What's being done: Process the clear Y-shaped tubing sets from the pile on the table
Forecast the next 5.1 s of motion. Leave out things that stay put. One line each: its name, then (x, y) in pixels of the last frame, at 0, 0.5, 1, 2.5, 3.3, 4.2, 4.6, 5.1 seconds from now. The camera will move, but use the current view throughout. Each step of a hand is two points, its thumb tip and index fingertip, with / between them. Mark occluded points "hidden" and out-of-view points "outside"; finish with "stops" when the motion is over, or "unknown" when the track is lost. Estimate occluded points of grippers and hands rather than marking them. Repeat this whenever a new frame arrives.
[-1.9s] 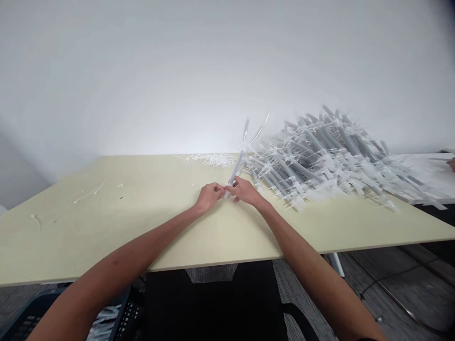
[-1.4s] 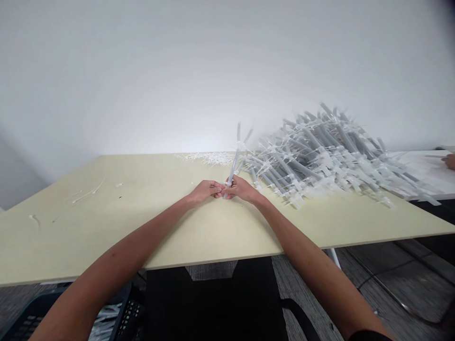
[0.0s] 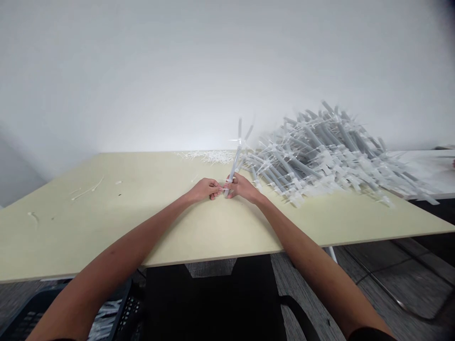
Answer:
left hand: (223, 190)/(220, 193) (219, 188)/(220, 190) (220, 188)/(219, 190) (227, 182)/(225, 186) (223, 180)/(223, 182) stops
right hand: (224, 187)/(228, 181) (223, 179)/(226, 181) (224, 189)/(228, 181) (227, 177)/(227, 176) stops

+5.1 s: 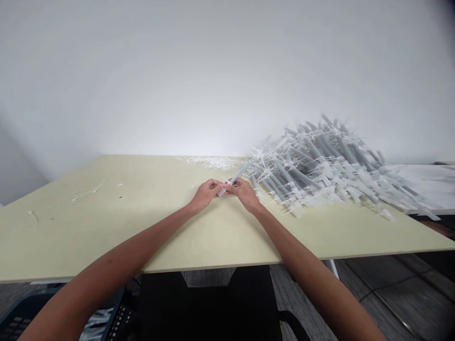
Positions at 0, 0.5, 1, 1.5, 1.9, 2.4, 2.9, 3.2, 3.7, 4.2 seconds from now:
clear Y-shaped tubing set: (244, 168) (245, 168) (245, 166) (247, 164) (249, 164) (250, 160) (243, 150) (243, 150) (243, 150) (347, 115)
left hand: (223, 185)/(223, 187) (226, 188)/(225, 188) (225, 185)/(222, 181) (226, 186)/(225, 187) (227, 186)/(225, 187) (228, 172)/(222, 159) (245, 169)/(251, 153) (246, 171)/(255, 158) (245, 179)/(254, 163) (201, 200)/(207, 189)
right hand: (225, 186)/(226, 182) (230, 181)/(230, 178) (228, 182)/(230, 181) (229, 182)/(229, 180) (229, 181)/(230, 180) (240, 163)/(239, 166) (245, 144)/(240, 148) (242, 148)/(238, 151) (245, 147)/(236, 150) (326, 140)/(332, 143)

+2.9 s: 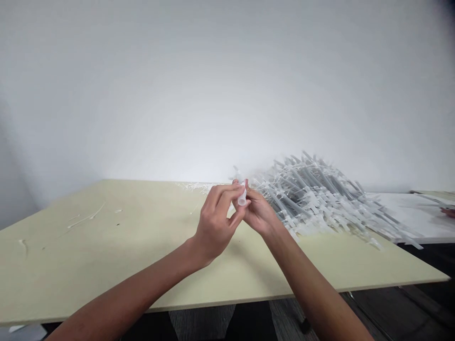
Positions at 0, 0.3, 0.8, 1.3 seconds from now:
clear Y-shaped tubing set: (240, 186) (241, 187) (241, 186) (320, 156)
left hand: (243, 203)/(247, 191) (244, 205)/(250, 195) (243, 211)/(250, 199) (203, 228)/(208, 217)
right hand: (242, 180)/(238, 183) (240, 183)/(236, 185) (242, 182)/(234, 184) (308, 174)/(313, 176)

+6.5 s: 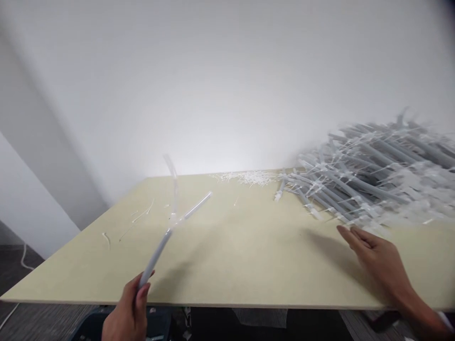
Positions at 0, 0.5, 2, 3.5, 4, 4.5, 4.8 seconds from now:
clear Y-shaped tubing set: (164, 242) (246, 200) (282, 211) (286, 216) (284, 218) (280, 212) (281, 212)
left hand: (148, 280)/(153, 273) (238, 243)/(236, 224) (259, 196)/(259, 199) (266, 201)/(266, 203) (264, 201)/(264, 205) (261, 201)/(259, 205) (264, 201)/(260, 206)
right hand: (339, 230)/(361, 249) (286, 214)/(279, 202) (276, 185)/(270, 191) (270, 193)/(271, 189) (266, 195)/(269, 192) (269, 191)/(264, 189) (264, 200)/(263, 189)

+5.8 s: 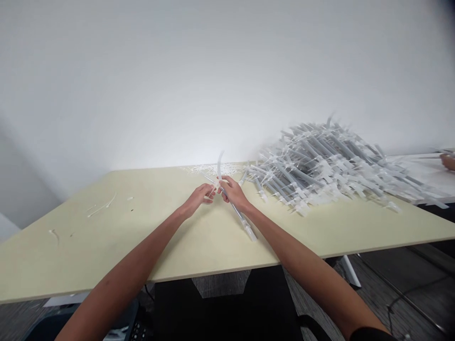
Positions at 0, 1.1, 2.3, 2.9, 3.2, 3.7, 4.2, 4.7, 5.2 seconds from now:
clear Y-shaped tubing set: (229, 198) (230, 197) (229, 199) (236, 191) (236, 189) (240, 192) (236, 195) stops
left hand: (213, 187)/(215, 192) (215, 185)/(215, 198) (213, 184)/(215, 193) (214, 179)/(212, 182) unknown
right hand: (220, 181)/(217, 179) (220, 179)/(216, 181) (221, 178)/(219, 183) (227, 172)/(226, 173) (230, 174)/(228, 172) (232, 174)/(231, 176) (224, 182)/(225, 182) (230, 179)/(230, 178) (232, 172)/(226, 179)

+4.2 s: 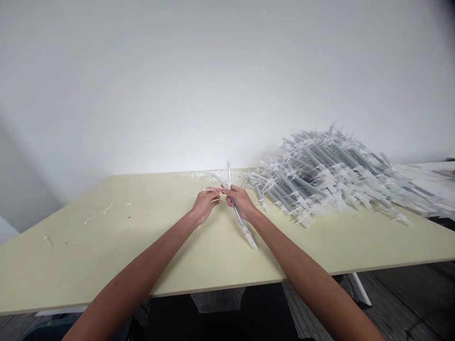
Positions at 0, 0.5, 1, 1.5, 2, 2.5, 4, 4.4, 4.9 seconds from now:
right hand: (223, 191)/(224, 191) (229, 188)/(229, 187) (231, 180)/(225, 188) (231, 180)/(222, 187) (229, 181)/(221, 189) (224, 188)/(226, 192) (221, 191)/(224, 192) (222, 189)/(224, 192) (219, 193)/(223, 192)

